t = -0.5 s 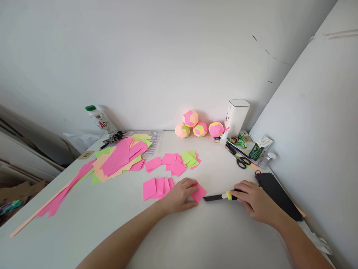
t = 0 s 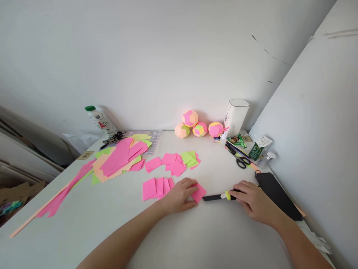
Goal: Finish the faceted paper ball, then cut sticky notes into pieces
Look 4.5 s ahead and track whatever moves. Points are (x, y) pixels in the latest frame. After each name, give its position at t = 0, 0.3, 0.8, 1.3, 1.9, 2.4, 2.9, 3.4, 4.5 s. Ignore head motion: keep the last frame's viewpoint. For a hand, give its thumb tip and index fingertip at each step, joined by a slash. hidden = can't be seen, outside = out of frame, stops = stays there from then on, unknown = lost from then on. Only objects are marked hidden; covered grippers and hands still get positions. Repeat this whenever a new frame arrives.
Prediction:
black and yellow utility knife: (228, 195) (227, 194) (227, 196) (225, 196) (224, 195) (222, 195) (222, 194) (220, 194) (214, 191)
left hand: (197, 203)/(200, 192) (196, 198)/(198, 194) (195, 193)/(195, 197) (197, 197)/(194, 199) (197, 197)/(194, 200) stops
right hand: (242, 196)/(228, 195) (242, 196)/(227, 193) (237, 198)/(227, 196) (236, 199)/(225, 196) (235, 198)/(225, 195) (232, 198)/(224, 194) (231, 198)/(223, 193) (228, 197)/(220, 193) (223, 195)/(215, 190)

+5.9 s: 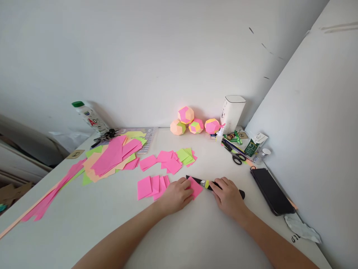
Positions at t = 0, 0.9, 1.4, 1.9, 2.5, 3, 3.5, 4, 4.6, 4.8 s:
black and yellow utility knife: (208, 185) (207, 183) (213, 187) (215, 184) (219, 180) (218, 181) (216, 186) (214, 195) stops
folded pink sticky note: (195, 188) (196, 188) (194, 190) (193, 187) (195, 190) (193, 186) (185, 189) stops
left hand: (193, 194)/(187, 198) (193, 193)/(188, 197) (196, 198)/(195, 193) (174, 172)/(180, 167) (191, 196)/(194, 193) (189, 195)/(194, 193) (186, 183)/(189, 186) (184, 181)/(187, 184) stops
right hand: (216, 188)/(208, 184) (215, 188)/(207, 182) (225, 190)/(213, 186) (225, 188)/(216, 183) (227, 185)/(219, 180) (225, 185)/(218, 180) (226, 190)/(216, 186) (225, 196)/(214, 195) stops

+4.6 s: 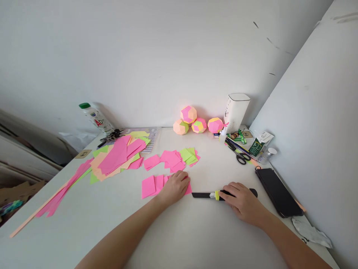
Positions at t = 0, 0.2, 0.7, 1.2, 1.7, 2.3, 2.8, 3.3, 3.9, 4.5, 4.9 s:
black and yellow utility knife: (217, 196) (217, 196) (218, 194) (224, 190) (220, 194) (218, 195) (222, 193) (218, 193) (218, 191) (216, 190) (215, 188)
folded pink sticky note: (188, 188) (188, 188) (189, 187) (194, 186) (198, 188) stops
left hand: (188, 181)/(190, 183) (188, 181)/(190, 184) (188, 182)/(190, 184) (190, 186)/(191, 191) (195, 192)/(196, 195) (195, 191)/(194, 194) (194, 191)/(193, 196) (194, 192)/(193, 196) (194, 191)/(191, 197) (193, 192)/(190, 198) (192, 191)/(189, 199)
right hand: (230, 198)/(218, 195) (230, 198)/(218, 195) (231, 196)/(219, 194) (237, 192)/(225, 190) (230, 198)/(221, 195) (228, 199)/(219, 195) (232, 196)/(223, 193) (228, 197)/(219, 192) (227, 196)/(219, 191) (225, 194)/(217, 189) (222, 192)/(215, 187)

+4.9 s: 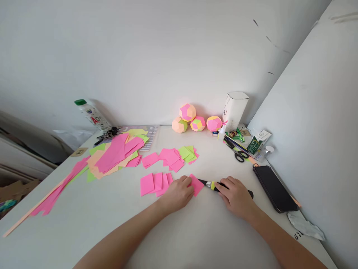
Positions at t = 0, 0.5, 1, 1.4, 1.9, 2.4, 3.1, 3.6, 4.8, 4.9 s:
black and yellow utility knife: (213, 185) (211, 184) (209, 182) (210, 183) (208, 181) (228, 180) (220, 186) stops
folded pink sticky note: (196, 185) (196, 185) (195, 185) (196, 186) (195, 185) (196, 185) (177, 163) hidden hidden hidden
folded pink sticky note: (147, 185) (147, 185) (147, 185) (147, 185) (147, 185) (147, 185) (147, 185) (147, 188) (198, 179) (198, 179)
left hand: (191, 189)/(188, 196) (191, 189)/(188, 196) (192, 189)/(188, 196) (192, 189)/(188, 196) (191, 189)/(188, 196) (192, 194)/(191, 192) (177, 168)/(182, 168) (160, 174)/(162, 164) (180, 176)/(178, 176) (182, 179)/(183, 178)
right hand: (221, 189)/(213, 184) (220, 188)/(212, 183) (218, 186)/(210, 182) (218, 186)/(209, 181) (217, 186)/(209, 180) (245, 185)/(226, 180) (236, 189)/(220, 184) stops

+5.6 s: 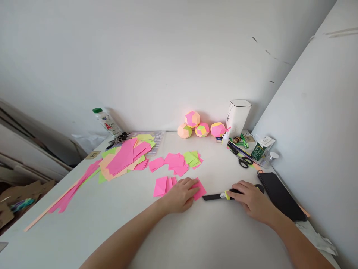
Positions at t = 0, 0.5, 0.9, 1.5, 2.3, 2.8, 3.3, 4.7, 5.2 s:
black and yellow utility knife: (228, 195) (227, 196) (227, 195) (226, 196) (226, 196) (225, 196) (225, 197) (226, 205) (225, 205)
left hand: (190, 197)/(200, 192) (191, 200)/(203, 190) (191, 200)/(202, 190) (195, 199)/(201, 191) (196, 200)/(201, 192) (196, 192)/(199, 193) (196, 192)/(198, 193) (200, 198)/(196, 198) (197, 197)/(197, 196)
right hand: (244, 197)/(226, 195) (243, 197)/(226, 195) (243, 198)/(226, 195) (243, 198)/(226, 196) (242, 198)/(225, 196) (242, 198)/(225, 196) (240, 199)/(224, 197) (237, 212)/(225, 207) (235, 211)/(224, 205)

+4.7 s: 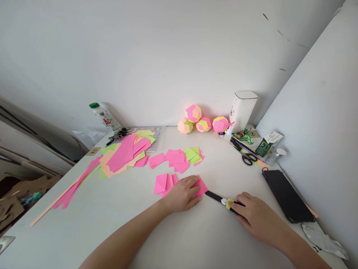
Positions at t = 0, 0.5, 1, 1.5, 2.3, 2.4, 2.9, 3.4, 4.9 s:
black and yellow utility knife: (229, 204) (227, 203) (229, 205) (231, 206) (230, 201) (229, 201) (226, 197) (226, 196) (220, 190)
right hand: (240, 211)/(228, 206) (238, 210)/(226, 204) (241, 212)/(227, 206) (243, 212)/(229, 205) (242, 207)/(227, 201) (242, 206)/(227, 200) (239, 204)/(225, 197) (237, 202)/(223, 194) (230, 197)/(218, 188)

